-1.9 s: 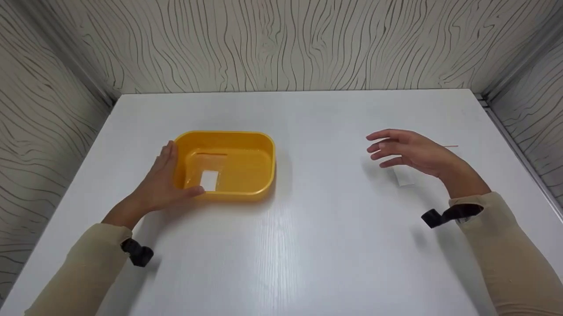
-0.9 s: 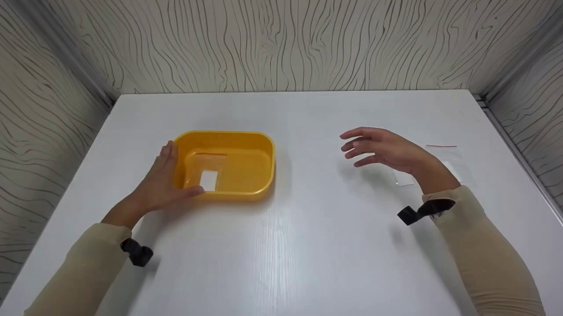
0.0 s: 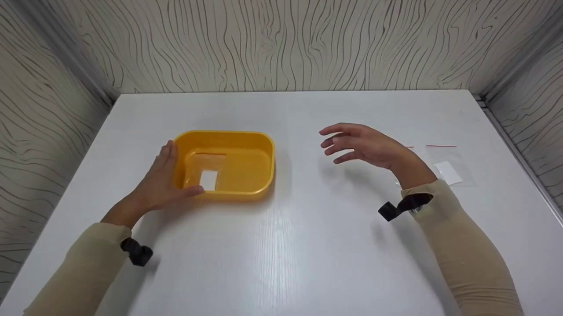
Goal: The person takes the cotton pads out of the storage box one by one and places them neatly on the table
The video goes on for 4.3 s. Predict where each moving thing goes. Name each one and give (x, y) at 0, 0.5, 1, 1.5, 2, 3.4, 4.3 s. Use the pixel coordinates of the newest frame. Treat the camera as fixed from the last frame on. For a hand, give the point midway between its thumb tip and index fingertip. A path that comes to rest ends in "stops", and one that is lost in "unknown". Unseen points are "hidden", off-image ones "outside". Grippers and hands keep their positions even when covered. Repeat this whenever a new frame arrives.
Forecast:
right hand: (333, 146) (317, 145) (304, 143) (291, 142) (277, 144) (245, 147) (236, 151)

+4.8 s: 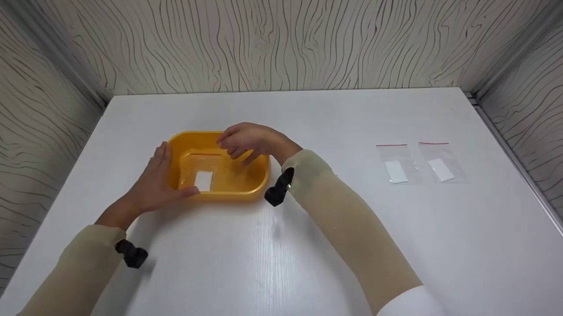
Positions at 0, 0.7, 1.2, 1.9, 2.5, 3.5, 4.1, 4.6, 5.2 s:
clear zip bag with white cotton pad: (202, 175) (202, 175) (202, 175) (202, 175) (196, 175) stops
right hand: (226, 154) (224, 151) (223, 155) (216, 159) (208, 166) (198, 168) (199, 164) stops

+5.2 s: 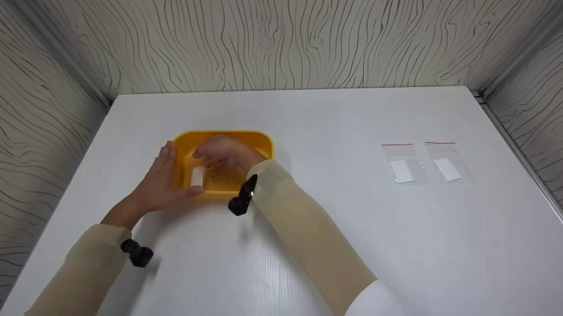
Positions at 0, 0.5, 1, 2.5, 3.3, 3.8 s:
clear zip bag with white cotton pad: (197, 173) (195, 173) (195, 174) (201, 166) (206, 159) (213, 159)
right hand: (204, 162) (203, 166) (203, 169) (209, 161) (215, 153) (220, 153)

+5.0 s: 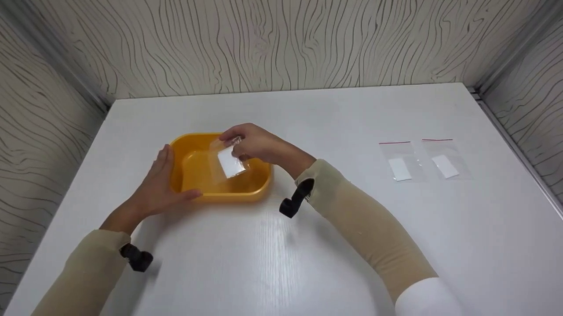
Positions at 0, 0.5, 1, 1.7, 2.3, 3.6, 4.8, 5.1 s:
clear zip bag with white cotton pad: (229, 161) (240, 161) (256, 159) (279, 156) (305, 153) (353, 159) (359, 164) (358, 164)
right hand: (233, 156) (246, 156) (261, 154) (285, 152) (311, 149) (360, 156) (364, 165) (366, 166)

